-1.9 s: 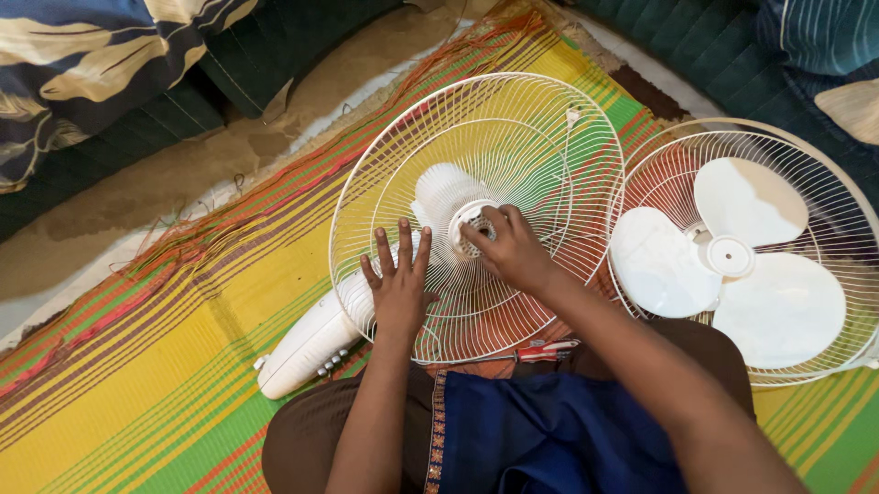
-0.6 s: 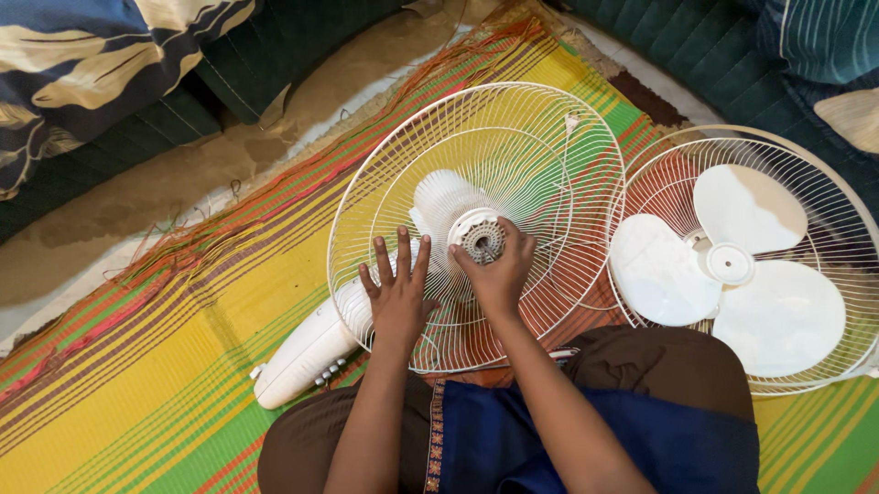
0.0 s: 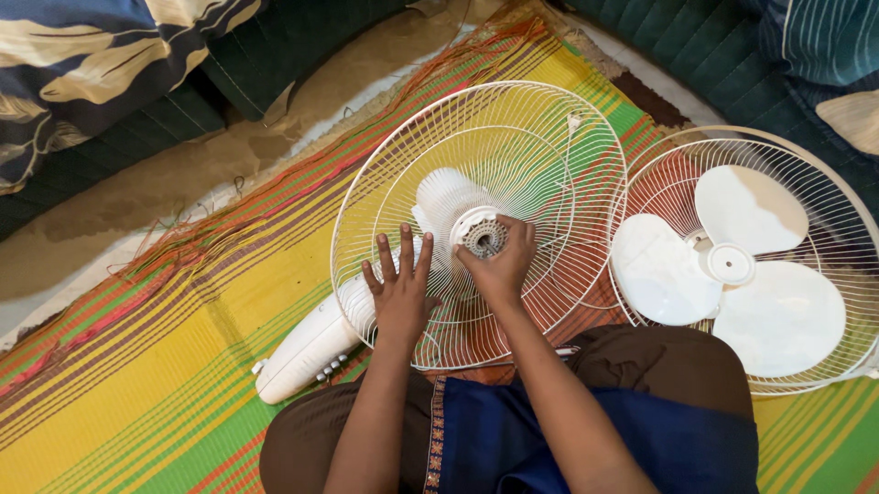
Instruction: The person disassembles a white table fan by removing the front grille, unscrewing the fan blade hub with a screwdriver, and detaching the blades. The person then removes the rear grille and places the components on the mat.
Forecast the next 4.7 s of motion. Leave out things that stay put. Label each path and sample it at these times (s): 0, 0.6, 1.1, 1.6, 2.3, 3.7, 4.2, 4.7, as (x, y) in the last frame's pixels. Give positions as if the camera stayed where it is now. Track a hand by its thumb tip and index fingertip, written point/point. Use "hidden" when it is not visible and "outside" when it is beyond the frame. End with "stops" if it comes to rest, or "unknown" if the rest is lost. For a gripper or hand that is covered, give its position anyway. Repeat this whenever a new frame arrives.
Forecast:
right hand: (457, 249)/(498, 220) (483, 258)/(461, 240) (454, 261)/(501, 220) (458, 258)/(493, 220) (487, 263)/(463, 237) (462, 263)/(502, 219) (460, 275)/(505, 218) (452, 255)/(509, 228)

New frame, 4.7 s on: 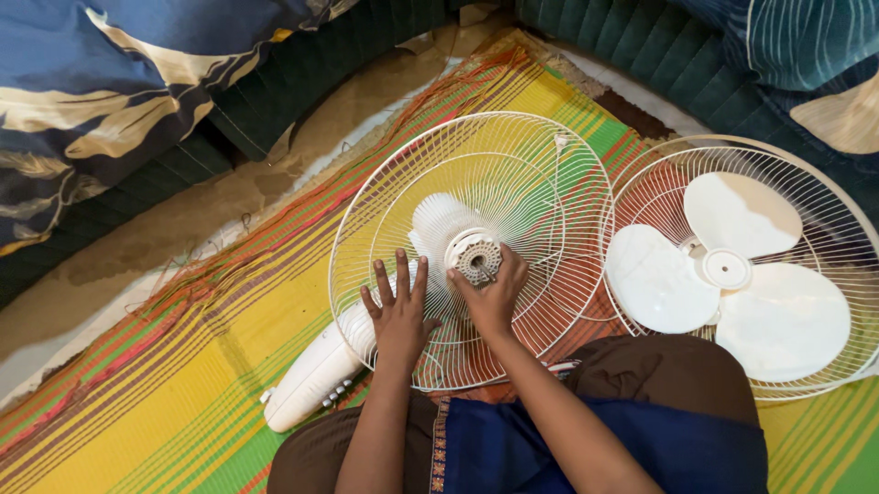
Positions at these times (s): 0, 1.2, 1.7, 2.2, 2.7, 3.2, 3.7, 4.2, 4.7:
right hand: (449, 272)/(503, 243) (466, 286)/(486, 236) (465, 287)/(480, 236) (446, 283)/(481, 236) (456, 280)/(481, 238) (455, 281)/(480, 238) (465, 289)/(460, 249) (476, 294)/(456, 282) (447, 282)/(483, 235)

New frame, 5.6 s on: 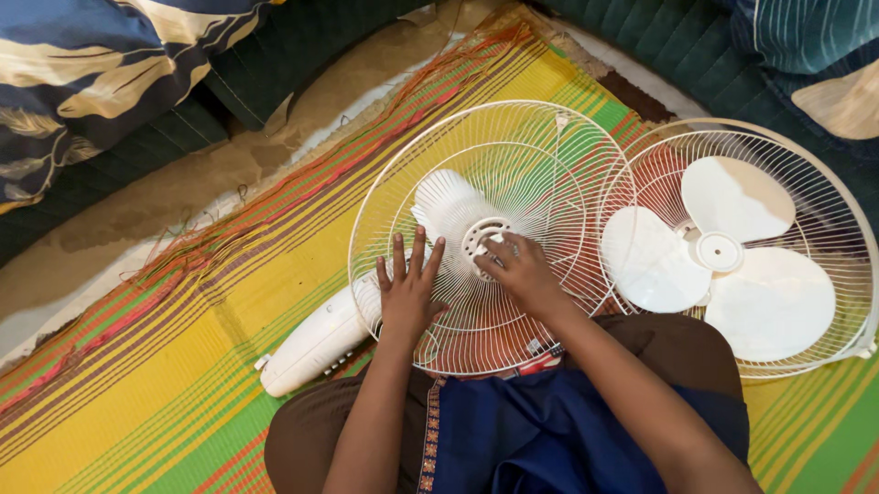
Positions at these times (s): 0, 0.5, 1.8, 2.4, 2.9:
round white plastic lock nut: (493, 250) (518, 284) (665, 248) stops
white wire rear fan grille: (490, 239) (491, 236) (490, 234) (482, 237) (470, 229)
left hand: (446, 312)/(442, 240) (449, 310)/(443, 240) (389, 293)/(374, 280) (381, 293)/(361, 284) (343, 287)/(326, 281)
right hand: (495, 276)/(475, 258) (535, 294)/(538, 276) (608, 240)/(625, 243) (621, 240)/(627, 251) (635, 230)/(628, 235)

